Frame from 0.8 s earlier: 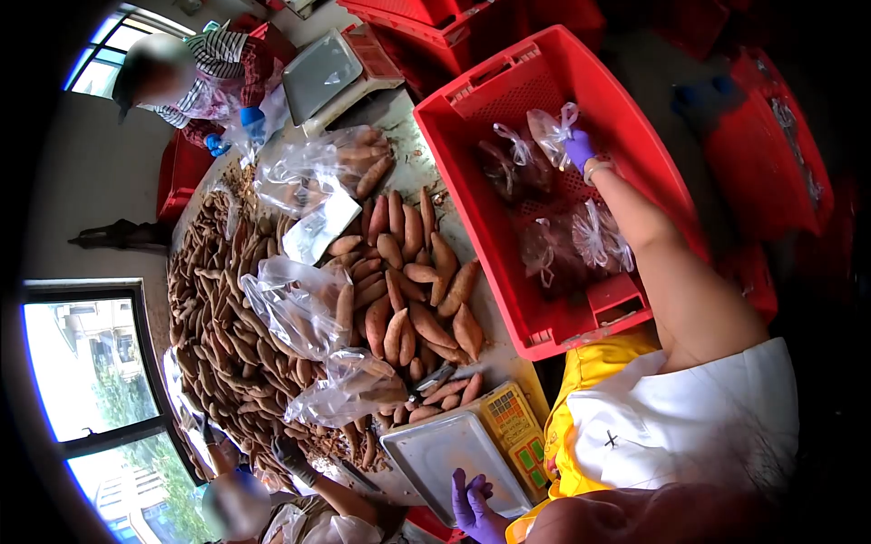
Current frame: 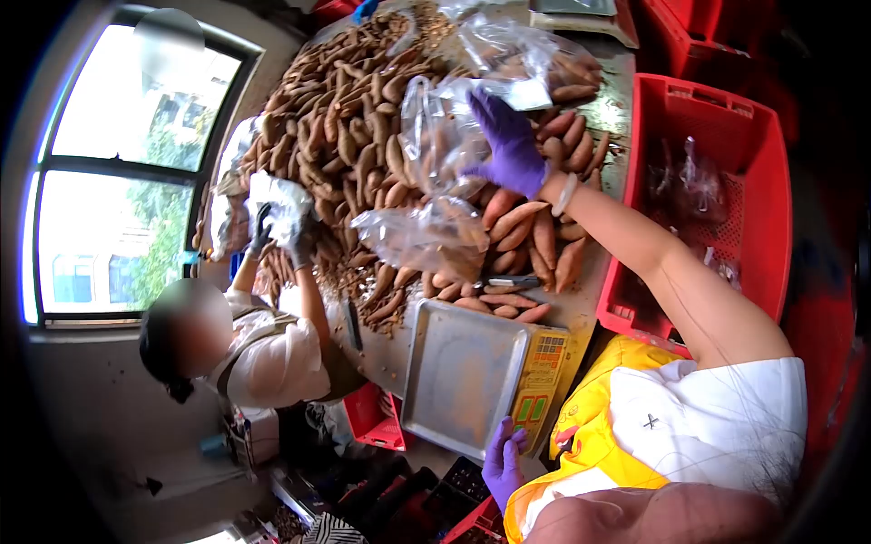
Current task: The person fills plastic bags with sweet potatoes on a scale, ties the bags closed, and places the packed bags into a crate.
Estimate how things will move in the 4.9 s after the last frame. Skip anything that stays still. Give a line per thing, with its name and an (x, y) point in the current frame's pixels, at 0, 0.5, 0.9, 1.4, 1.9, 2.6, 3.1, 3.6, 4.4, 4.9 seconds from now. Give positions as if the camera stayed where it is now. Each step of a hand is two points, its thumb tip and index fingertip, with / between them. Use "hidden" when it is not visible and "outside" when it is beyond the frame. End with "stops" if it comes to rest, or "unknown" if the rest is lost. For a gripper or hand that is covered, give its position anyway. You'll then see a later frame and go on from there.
clear plastic bag with a few sweet potatoes: (441, 139) (350, 227) (403, 408) (423, 427) (438, 421) (442, 441) (421, 463) (452, 425) (449, 436) (452, 437)
left hand: (509, 444)/(503, 427) (479, 493)/(471, 481) (437, 459)/(389, 462) (422, 456)/(389, 462) (411, 415)/(383, 421) (403, 507)/(407, 471) (406, 515)/(399, 477) (425, 511)/(411, 472) (422, 500)/(409, 462) (424, 501)/(414, 464)
right hand: (467, 149)/(484, 87) (243, 256)/(247, 262) (329, 364)/(319, 364) (450, 392)/(438, 360) (414, 415)/(416, 417) (482, 400)/(475, 389) (438, 408)/(427, 401) (460, 420)/(452, 414) (483, 402)/(471, 394) (509, 349)/(496, 332)

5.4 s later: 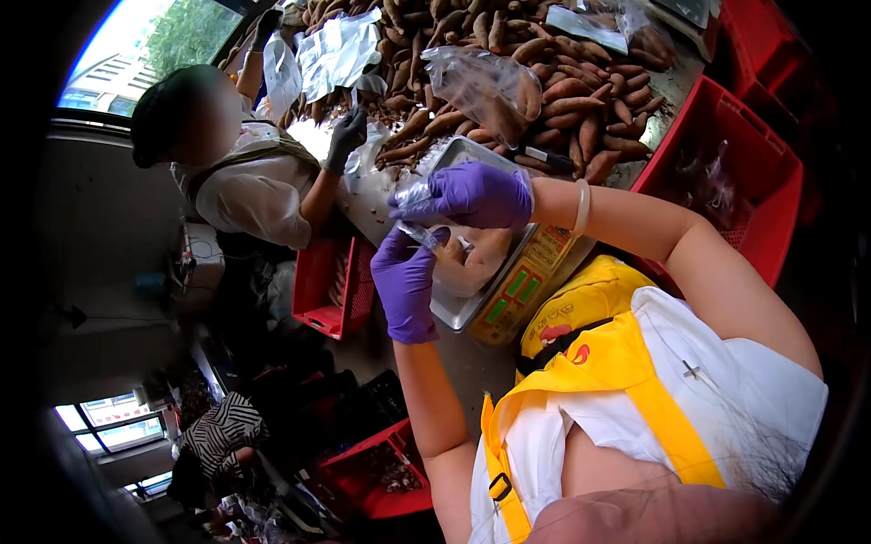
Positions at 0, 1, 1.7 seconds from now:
clear plastic bag with a few sweet potatoes: (465, 254) (489, 259) (531, 265)
left hand: (433, 236)/(420, 209) (419, 241)/(414, 222) (516, 187)/(504, 162)
right hand: (436, 220)/(404, 222) (460, 231)/(438, 215) (518, 243)/(513, 218)

